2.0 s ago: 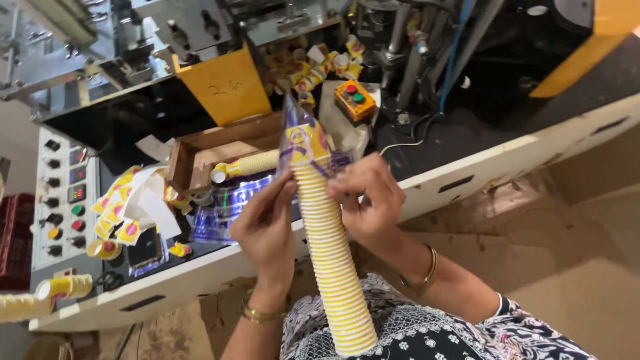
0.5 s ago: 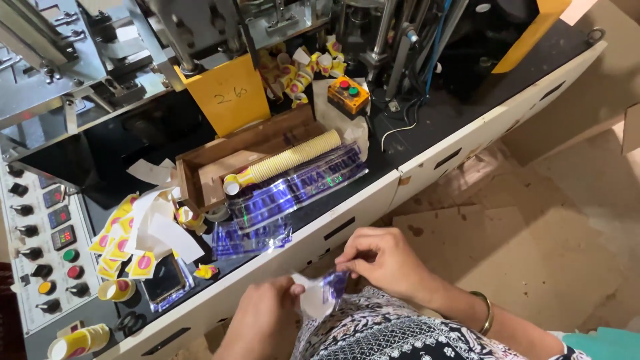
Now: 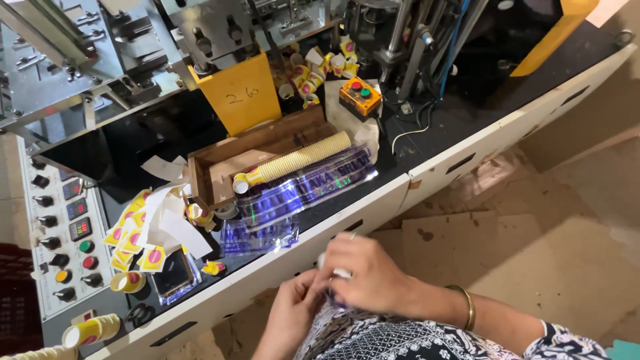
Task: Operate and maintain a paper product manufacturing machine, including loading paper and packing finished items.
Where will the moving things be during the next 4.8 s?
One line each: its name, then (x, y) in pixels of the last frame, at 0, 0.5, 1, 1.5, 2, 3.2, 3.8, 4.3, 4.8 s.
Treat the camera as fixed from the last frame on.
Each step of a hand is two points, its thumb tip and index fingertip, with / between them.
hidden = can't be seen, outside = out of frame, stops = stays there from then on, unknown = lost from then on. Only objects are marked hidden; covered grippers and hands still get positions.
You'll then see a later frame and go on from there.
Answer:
long stack of yellow paper cups: (335, 280) (330, 280) (327, 271) (291, 291) outside hidden hidden hidden hidden
clear purple-printed plastic sleeve: (336, 285) (332, 270) (329, 279) (292, 287) outside hidden hidden hidden hidden
long stack of yellow paper cups: (298, 159) (298, 159) (298, 159) (298, 159) (298, 159) (302, 163) (271, 142) (258, 146) (256, 140)
left hand: (323, 281)/(334, 282) (318, 271)/(315, 253) (321, 271)/(320, 267) (267, 291)/(265, 285) outside (260, 188)/(259, 175) (239, 175)/(232, 151) (278, 161)/(271, 148) (303, 146)/(294, 123)
right hand: (325, 290)/(325, 287) (333, 274)/(330, 264) (335, 269)/(335, 259) (313, 285)/(322, 280) outside (355, 157)/(359, 151) (328, 143)/(333, 140) (314, 145)/(313, 141) (307, 143)/(309, 141)

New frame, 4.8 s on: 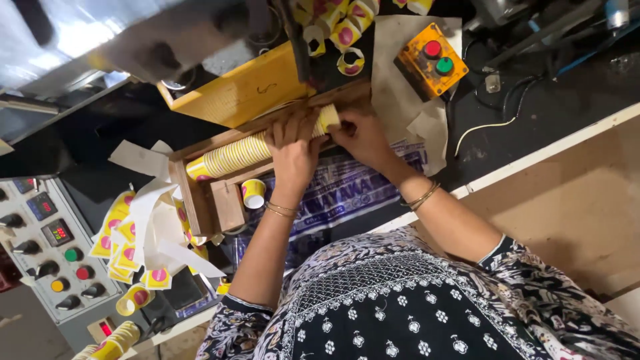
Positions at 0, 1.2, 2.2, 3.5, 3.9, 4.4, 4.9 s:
long stack of yellow paper cups: (258, 146) (264, 163) stops
single yellow paper cup: (254, 193) (254, 193) (309, 177) hidden hidden hidden hidden
short stack of yellow paper cups: (328, 119) (321, 182) (318, 191) (283, 222) (277, 208) stops
left hand: (326, 138)/(315, 108) (283, 209)/(275, 189) (308, 197)/(319, 175) (323, 207)/(325, 198) (322, 227)/(322, 221) (317, 228)/(322, 224) (291, 247)/(280, 239)
right hand: (330, 130)/(332, 122) (330, 185)/(334, 178) (347, 197)/(346, 186) (372, 209)/(375, 201) (371, 228)/(366, 210) (358, 226)/(357, 203) (421, 193)/(415, 187)

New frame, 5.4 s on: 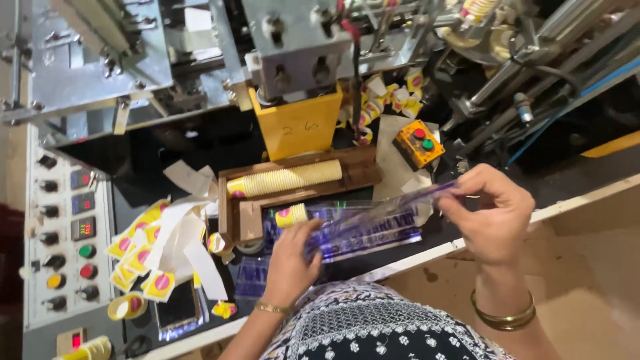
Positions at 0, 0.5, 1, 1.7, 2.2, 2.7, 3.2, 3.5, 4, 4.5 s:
clear purple-printed plastic sleeve: (380, 212) (390, 213) (421, 214) (323, 242) (230, 224) (197, 246) (145, 263) (160, 248) (289, 254) (383, 244)
left hand: (320, 251)/(319, 224) (292, 249)/(293, 232) (307, 256)/(314, 230) (314, 251)/(310, 222) (187, 222)/(193, 224) (127, 261)/(127, 236) (114, 260)/(115, 245) (4, 292)/(18, 290) (215, 244)/(214, 227) (367, 250)/(366, 233)
right hand: (435, 199)/(450, 197) (496, 188)/(503, 184) (491, 185)/(491, 193) (327, 233)/(336, 201) (313, 280)/(296, 248) (312, 279)/(295, 251) (310, 276)/(294, 248) (308, 270)/(289, 247) (391, 184)/(372, 177) (389, 242)/(390, 226)

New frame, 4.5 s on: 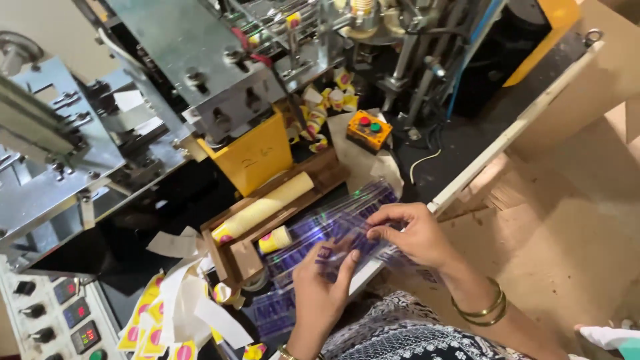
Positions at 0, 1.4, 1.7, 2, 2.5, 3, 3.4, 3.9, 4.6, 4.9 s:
clear purple-printed plastic sleeve: (365, 243) (463, 266) (464, 259) (484, 272) (479, 263) (459, 272) (438, 287) (388, 271) (403, 277) (412, 267)
left hand: (352, 254)/(345, 240) (443, 253)/(426, 262) (451, 252)/(445, 252) (472, 254)/(469, 244) (467, 249)/(464, 245) (429, 241)/(426, 249) (425, 277)/(410, 253) (386, 282)/(371, 253) (388, 259)/(388, 249) (384, 244)/(384, 238)
right hand: (371, 239)/(366, 224) (469, 250)/(470, 237) (471, 247)/(463, 243) (477, 253)/(473, 248) (473, 246)/(470, 238) (459, 257)/(464, 257) (421, 260)/(428, 255) (394, 260)/(382, 248) (405, 257)/(399, 244) (414, 247)/(409, 228)

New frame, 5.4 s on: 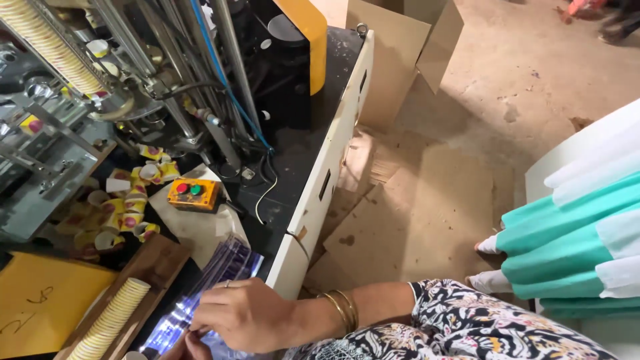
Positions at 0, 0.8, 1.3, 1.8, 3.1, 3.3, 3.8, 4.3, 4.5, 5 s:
long stack of yellow paper cups: (108, 325) (108, 325) (120, 350) (124, 352) outside outside (219, 358) (238, 344) (239, 344) outside
clear purple-printed plastic sleeve: (220, 345) (256, 326) (219, 318) (228, 327) (148, 249) (154, 249) (176, 284) (238, 332) (252, 339) (184, 349)
left hand: (173, 333)/(168, 334) outside outside outside (129, 303)/(122, 261) (152, 298)/(133, 256) outside outside (224, 341)/(212, 346) (155, 358)/(135, 357)
right hand: (209, 329)/(199, 326) (253, 249)/(251, 248) (175, 292)/(179, 290) (200, 277)/(199, 277) (124, 232)/(137, 223) (137, 250)/(142, 241) (253, 327)/(255, 328) outside (256, 305)/(267, 296) (200, 304)/(216, 296)

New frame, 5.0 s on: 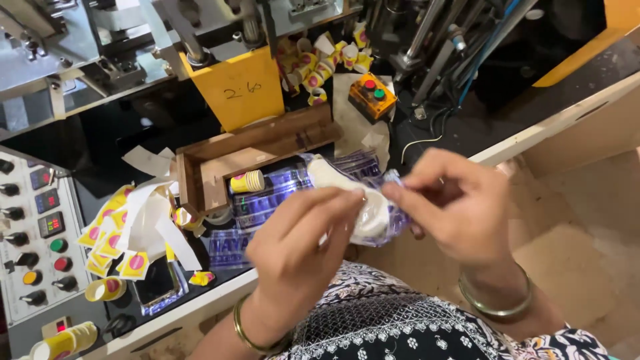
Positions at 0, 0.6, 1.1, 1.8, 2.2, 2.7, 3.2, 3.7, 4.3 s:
long stack of yellow paper cups: (352, 203) (345, 235) (308, 274) (295, 226) (265, 225) (264, 229) (291, 237) outside hidden
clear purple-printed plastic sleeve: (365, 210) (357, 235) (325, 256) (304, 225) (268, 228) (272, 235) (294, 237) outside hidden
left hand: (351, 199)/(352, 187) (322, 248)/(330, 209) (315, 221)/(330, 241) (299, 242)/(296, 229) (257, 244)/(256, 230) (263, 237)/(267, 231) (266, 244)/(257, 221) outside outside
right hand: (387, 188)/(403, 193) (391, 212)/(397, 206) (365, 296)/(359, 287) (321, 240)/(317, 225) (287, 234)/(286, 224) (286, 243)/(291, 228) (318, 245)/(319, 241) (287, 270)/(278, 270) (291, 252)/(273, 240)

